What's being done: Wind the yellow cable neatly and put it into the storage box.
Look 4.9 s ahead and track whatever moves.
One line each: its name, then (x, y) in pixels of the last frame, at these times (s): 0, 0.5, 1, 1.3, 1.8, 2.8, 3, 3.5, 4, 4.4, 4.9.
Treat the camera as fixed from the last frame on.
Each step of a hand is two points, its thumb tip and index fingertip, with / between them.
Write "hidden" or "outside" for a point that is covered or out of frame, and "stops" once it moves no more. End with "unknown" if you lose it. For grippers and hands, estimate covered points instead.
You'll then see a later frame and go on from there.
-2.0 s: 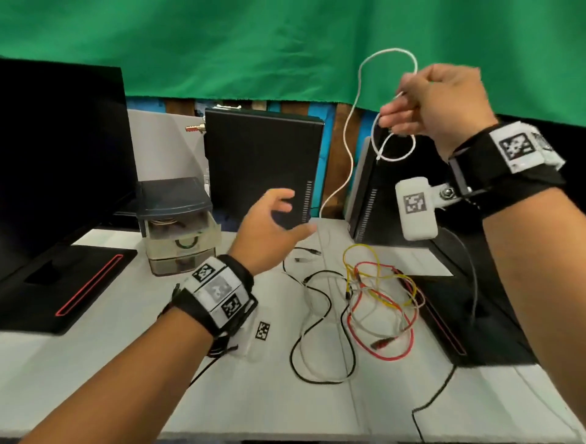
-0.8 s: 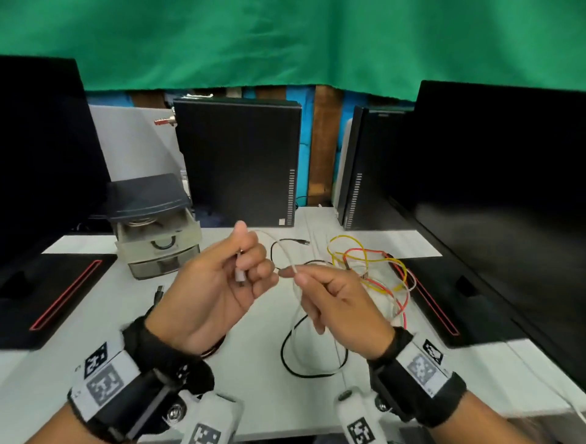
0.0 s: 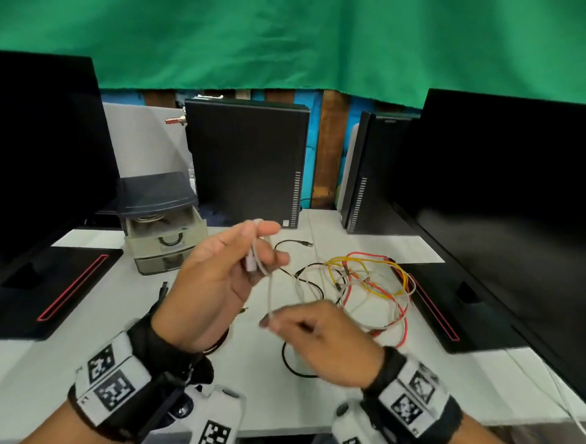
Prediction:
white USB cable: (266, 275) (306, 284) (248, 261) (307, 276) (273, 277) (304, 275) (289, 263) (276, 257) (284, 266) (291, 282) (269, 254)
left hand: (253, 225)/(280, 235) (299, 268)/(322, 295) (248, 229)/(271, 255) (293, 271)/(314, 292) (271, 260)/(283, 290) (290, 259)/(320, 291) (265, 236)/(289, 266) (252, 224)/(251, 257) (267, 231)/(265, 274) (280, 252)/(269, 284) (252, 233)/(259, 261)
right hand: (269, 321)/(268, 334) (328, 259)/(324, 271) (267, 326)/(270, 340) (340, 249)/(334, 257) (287, 304)/(282, 323) (336, 255)/(324, 262) (306, 271)/(293, 282) (320, 255)/(306, 258) (303, 264)/(293, 268) (266, 304)/(275, 304) (265, 309)/(259, 319)

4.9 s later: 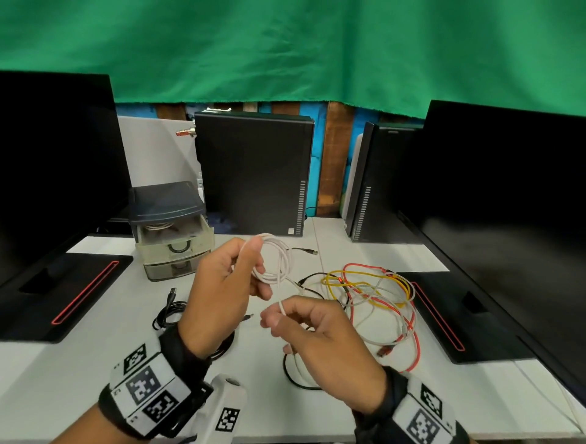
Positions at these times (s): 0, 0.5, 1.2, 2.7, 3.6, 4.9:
white USB cable: (273, 261) (278, 271) (301, 279) (290, 271) (286, 294) (250, 271)
left hand: (257, 241)/(263, 268) (266, 244)/(276, 278) (286, 284)/(289, 275) (277, 252)/(281, 279) (303, 288)/(297, 271) (261, 257)/(255, 253)
right hand: (269, 315)/(263, 325) (277, 305)/(278, 293) (306, 284)/(307, 298) (305, 280)/(289, 272) (283, 309)/(305, 306) (258, 283)/(255, 269)

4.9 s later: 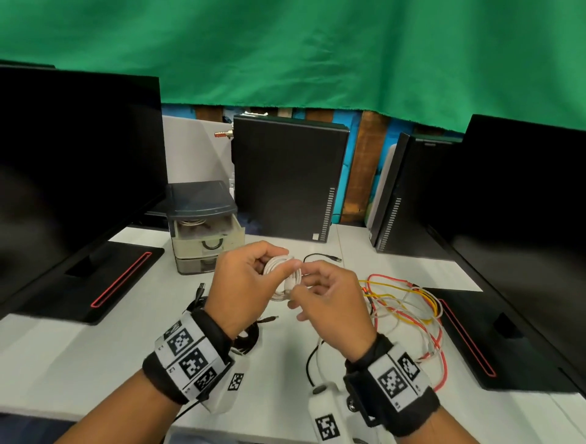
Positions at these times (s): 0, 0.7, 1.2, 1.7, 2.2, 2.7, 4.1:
white USB cable: (283, 274) (271, 281) (237, 290) stops
white USB cable: (322, 362) (322, 362) (322, 362) (322, 362) (397, 343) outside (391, 251)
left hand: (297, 262)/(292, 257) (201, 196)/(208, 195) (232, 221)/(237, 220) (350, 314)/(331, 306) (340, 311)/(330, 309) (401, 248)/(409, 255) (324, 237)/(331, 267)
right hand: (292, 286)/(289, 273) (274, 281)/(276, 286) (315, 264)/(317, 275) (401, 305)/(398, 317) (392, 321)/(388, 329) (413, 285)/(431, 254) (350, 249)/(338, 230)

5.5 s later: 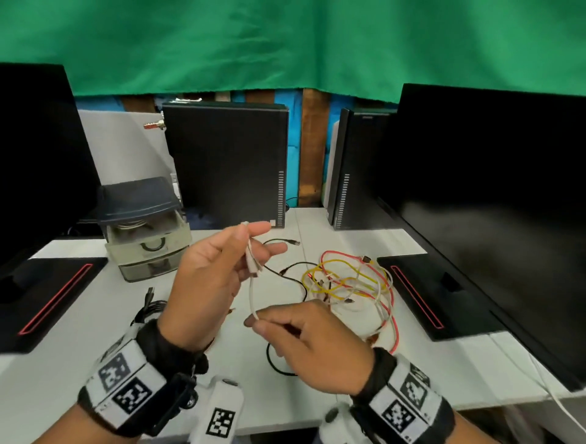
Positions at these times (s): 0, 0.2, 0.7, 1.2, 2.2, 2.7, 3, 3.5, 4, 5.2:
white USB cable: (253, 279) (268, 282) (269, 260) (283, 266) (311, 234) (239, 229) (263, 242) (240, 239) (290, 275) (266, 268)
left hand: (243, 229)/(271, 235) (269, 249)/(284, 264) (255, 233)/(287, 234) (283, 272)/(275, 290) (265, 247)/(261, 286) (214, 204)/(219, 233) (241, 220)/(247, 249) (223, 211)/(256, 217) (283, 261)/(287, 303) (250, 226)/(253, 261)
right hand: (256, 322)/(265, 334) (279, 306)/(280, 320) (287, 299)/(276, 296) (320, 254)/(324, 259) (347, 174)/(351, 180) (299, 234)/(283, 229) (276, 246)/(272, 218) (275, 262)/(272, 276) (316, 265)/(305, 279) (291, 279)/(280, 289)

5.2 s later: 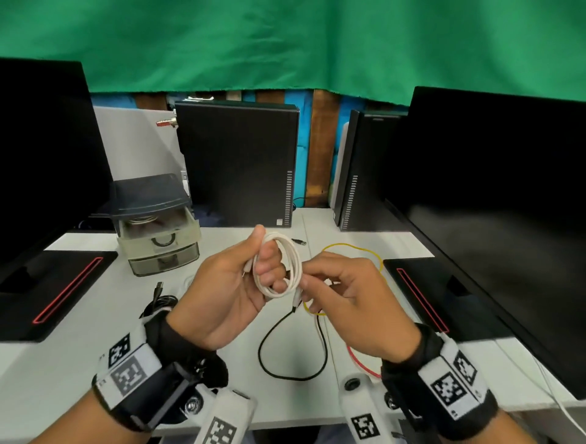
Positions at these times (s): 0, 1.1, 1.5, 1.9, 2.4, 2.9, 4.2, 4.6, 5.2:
white USB cable: (278, 265) (269, 260) (280, 264) (272, 263) (223, 293) stops
thin black cable: (293, 334) (293, 334) (293, 334) (293, 334) (293, 334) (293, 334) (366, 174) (366, 281) (294, 309)
left hand: (262, 224)/(265, 258) (246, 226)/(273, 258) (259, 241)/(268, 270) (155, 180)/(176, 200) (149, 185)/(163, 196) (308, 314)/(307, 323) (321, 175)/(331, 192) (326, 253)/(336, 228) (280, 267)/(290, 296)
right hand: (301, 277)/(290, 287) (274, 289)/(274, 263) (294, 270)/(291, 269) (290, 265)/(290, 264) (251, 275)/(257, 289) (375, 263)/(373, 273) (374, 179)/(365, 170) (359, 227)/(325, 229) (325, 272)/(313, 268)

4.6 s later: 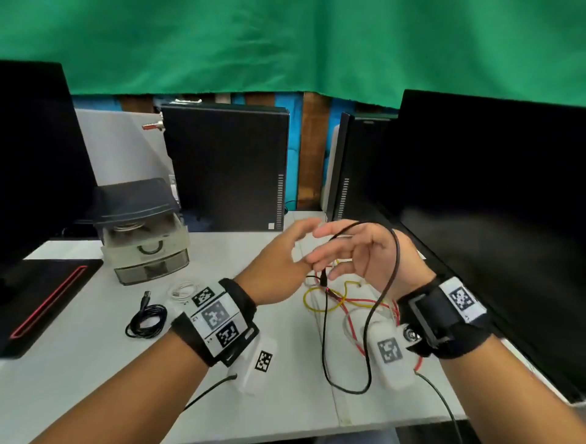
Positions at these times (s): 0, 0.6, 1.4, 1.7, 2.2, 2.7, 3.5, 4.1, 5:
thin black cable: (357, 302) (290, 326) (294, 330) (253, 313) (285, 320) (277, 261) (260, 118) (252, 255) (248, 303)
left hand: (317, 259)/(327, 233) (270, 276)/(281, 305) (282, 289)/(304, 308) (247, 260)/(275, 262) (284, 302)/(295, 334) (230, 228)/(239, 256) (181, 44)/(197, 62) (243, 174)/(269, 183) (257, 277)/(272, 294)
right hand: (350, 232)/(315, 235) (316, 278)/(304, 274) (311, 275)/(302, 282) (257, 346)/(257, 369) (315, 276)/(305, 276) (327, 278)/(323, 278) (318, 190)/(312, 205) (295, 315)/(281, 328) (282, 319)/(263, 327)

